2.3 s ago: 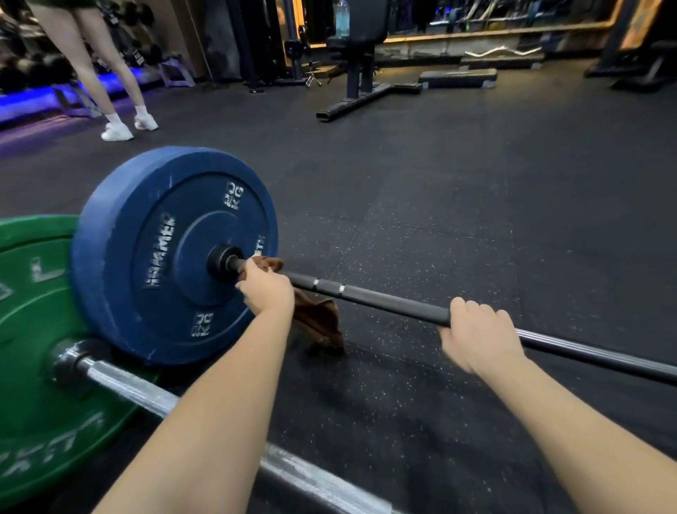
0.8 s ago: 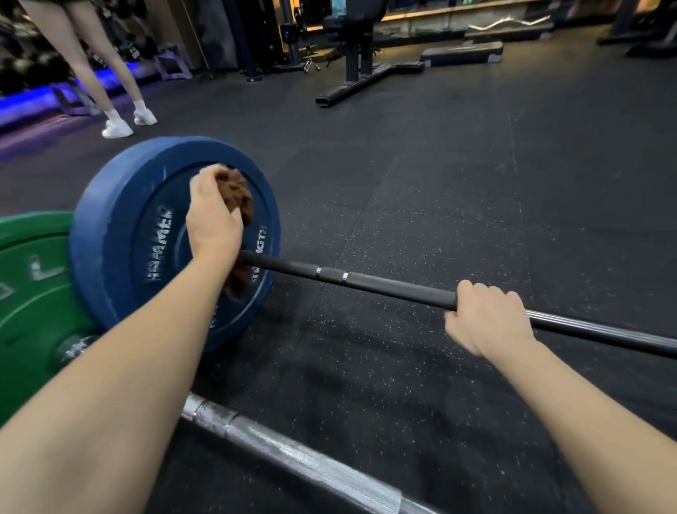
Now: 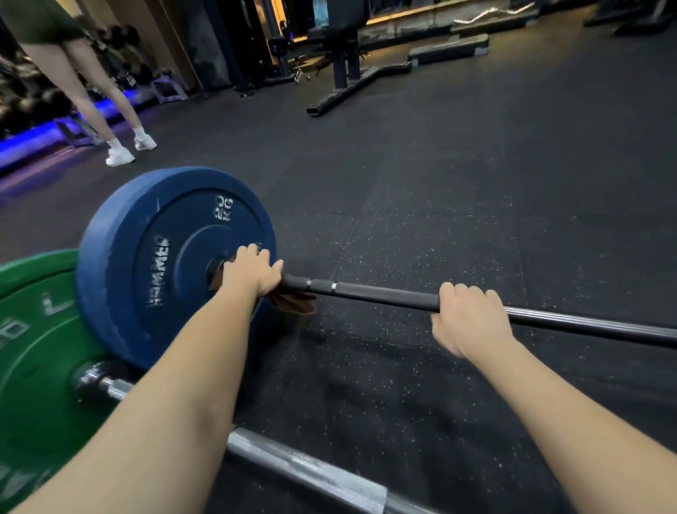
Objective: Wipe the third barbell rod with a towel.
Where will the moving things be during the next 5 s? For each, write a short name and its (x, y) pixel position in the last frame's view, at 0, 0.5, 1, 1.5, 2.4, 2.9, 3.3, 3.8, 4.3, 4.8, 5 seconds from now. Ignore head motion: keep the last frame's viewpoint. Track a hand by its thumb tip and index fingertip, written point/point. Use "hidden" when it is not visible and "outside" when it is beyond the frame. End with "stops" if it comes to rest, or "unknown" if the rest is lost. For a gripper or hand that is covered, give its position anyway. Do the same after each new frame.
brown towel: (286, 299) (284, 305) (331, 315) (292, 303) (291, 299) (369, 329) (407, 330) (398, 322) (426, 338) (402, 321) (487, 339)
left hand: (277, 258)/(262, 257) (281, 261)/(273, 270) (332, 267)/(324, 279) (296, 263)/(289, 273) (359, 265)/(358, 278) (385, 269)/(383, 284) (385, 269)/(381, 284) (397, 275)/(390, 281) (424, 280)/(423, 288) (469, 287)/(463, 293) (467, 286)/(469, 295)
right hand: (438, 304)/(451, 302) (439, 310)/(451, 305) (438, 305)/(451, 302) (441, 310)/(453, 305) (443, 308)/(452, 301) (468, 328)/(489, 287) (521, 325)/(559, 315) (522, 329)/(561, 320) (525, 327)/(559, 318) (529, 327)/(556, 316) (531, 328)/(556, 317)

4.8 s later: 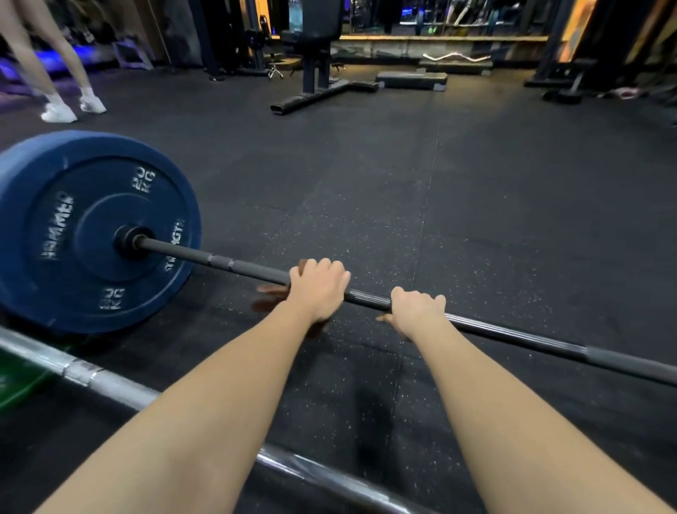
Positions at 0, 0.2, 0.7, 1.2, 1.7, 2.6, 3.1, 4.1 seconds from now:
brown towel: (279, 296) (346, 317) (321, 325) (293, 299) (333, 327) (367, 317) (369, 332) (328, 309)
left hand: (337, 273)/(335, 279) (336, 272)/(339, 281) (332, 273)/(337, 283) (354, 277)/(355, 283) (338, 273)/(343, 284) (414, 293)/(416, 302) (372, 280)/(371, 289) (401, 286)/(394, 296)
right hand: (380, 311)/(400, 304) (379, 311)/(399, 304) (447, 330)/(467, 326) (447, 327)/(470, 323) (447, 326)/(469, 323) (473, 338)/(492, 322) (490, 336)/(505, 330) (490, 336)/(506, 331)

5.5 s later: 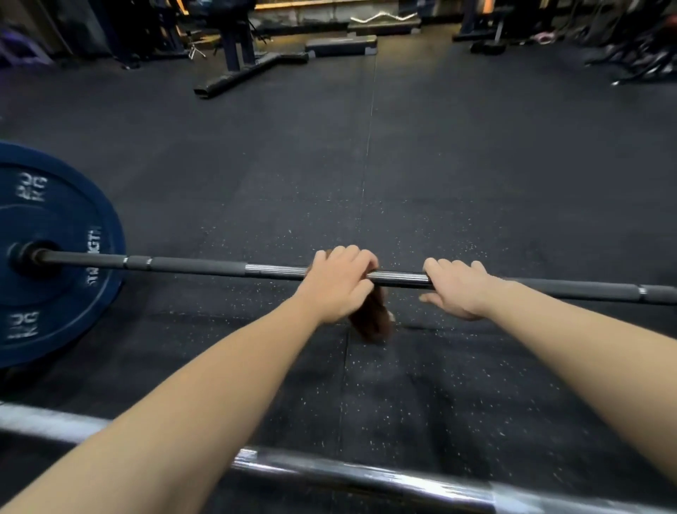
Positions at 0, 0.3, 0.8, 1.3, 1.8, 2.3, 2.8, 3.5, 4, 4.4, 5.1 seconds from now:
brown towel: (370, 313) (300, 295) (422, 313) (362, 317) (478, 317) (395, 322) (492, 322) (452, 329) (517, 303) (501, 300) (555, 296)
left hand: (365, 281)/(370, 270) (315, 274)/(319, 268) (433, 276)/(423, 277) (378, 275)/(377, 274) (491, 288)/(478, 281) (416, 285)/(417, 274) (511, 290)/(492, 282) (486, 284)/(487, 274) (529, 251)/(527, 222) (452, 295)/(430, 278) (444, 311)/(433, 274)
right hand: (417, 292)/(433, 277) (462, 291)/(473, 281) (461, 287)/(472, 280) (502, 290)/(514, 285) (506, 288)/(515, 284) (507, 287)/(516, 283) (515, 288)/(519, 286) (546, 294)/(562, 289) (496, 309)/(503, 272) (494, 282)/(508, 279) (583, 286)/(571, 276)

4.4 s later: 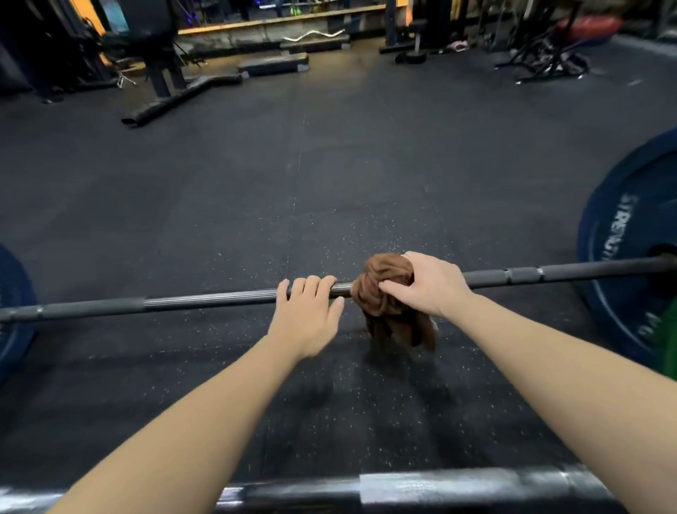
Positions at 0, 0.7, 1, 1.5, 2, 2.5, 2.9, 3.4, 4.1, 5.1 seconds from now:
brown towel: (389, 297) (437, 287) (412, 292) (398, 287) (425, 285) (425, 289) (423, 291) (418, 288) (384, 292) (437, 290)
left hand: (341, 299)/(330, 285) (341, 315)/(333, 280) (341, 314)/(333, 278) (342, 312)/(330, 282) (343, 312)/(331, 280) (352, 292)/(331, 283) (340, 288)/(330, 282) stops
right hand: (379, 281)/(396, 276) (456, 274)/(448, 266) (377, 265)/(408, 274) (408, 280)/(421, 277) (416, 270)/(437, 264) (431, 275)/(437, 275) (415, 275)/(426, 269) (432, 282)/(439, 274) (391, 279)/(401, 272) (447, 284)/(454, 270)

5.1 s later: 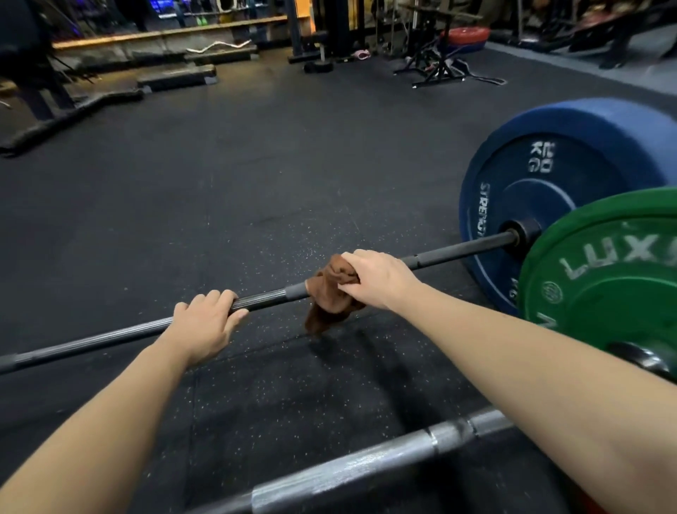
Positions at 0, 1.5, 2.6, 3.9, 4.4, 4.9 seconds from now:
brown towel: (332, 290) (335, 290) (404, 278) (415, 267) (460, 257) (459, 262)
left hand: (242, 308)/(231, 306) (263, 291)/(231, 307) stops
right hand: (339, 284)/(346, 269) (340, 274)/(350, 263) (402, 264)/(411, 253) (405, 248)/(415, 242) (455, 235)/(472, 234) (459, 235)/(474, 229)

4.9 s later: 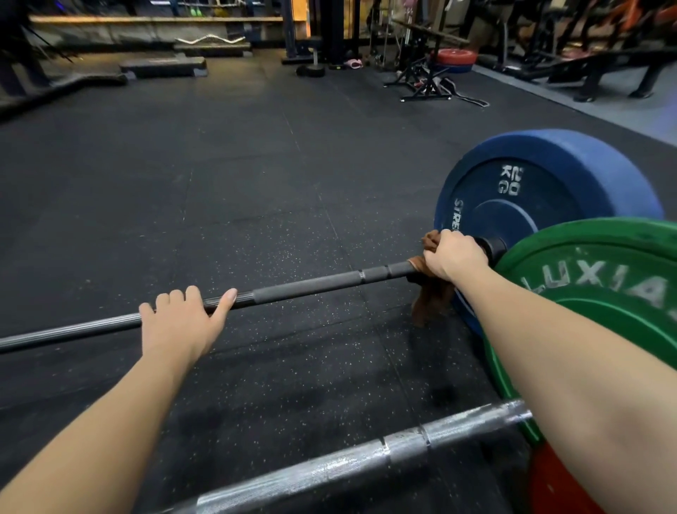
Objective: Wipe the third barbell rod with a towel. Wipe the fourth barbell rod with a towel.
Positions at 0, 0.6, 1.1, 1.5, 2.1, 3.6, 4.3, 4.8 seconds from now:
brown towel: (428, 274) (368, 289) (423, 273) (416, 271) (327, 251) hidden (525, 340) (568, 389)
right hand: (429, 249)/(445, 244) (368, 258)/(382, 257) (422, 247)/(442, 254) (407, 246)/(432, 252) (324, 217)/(337, 225) unknown

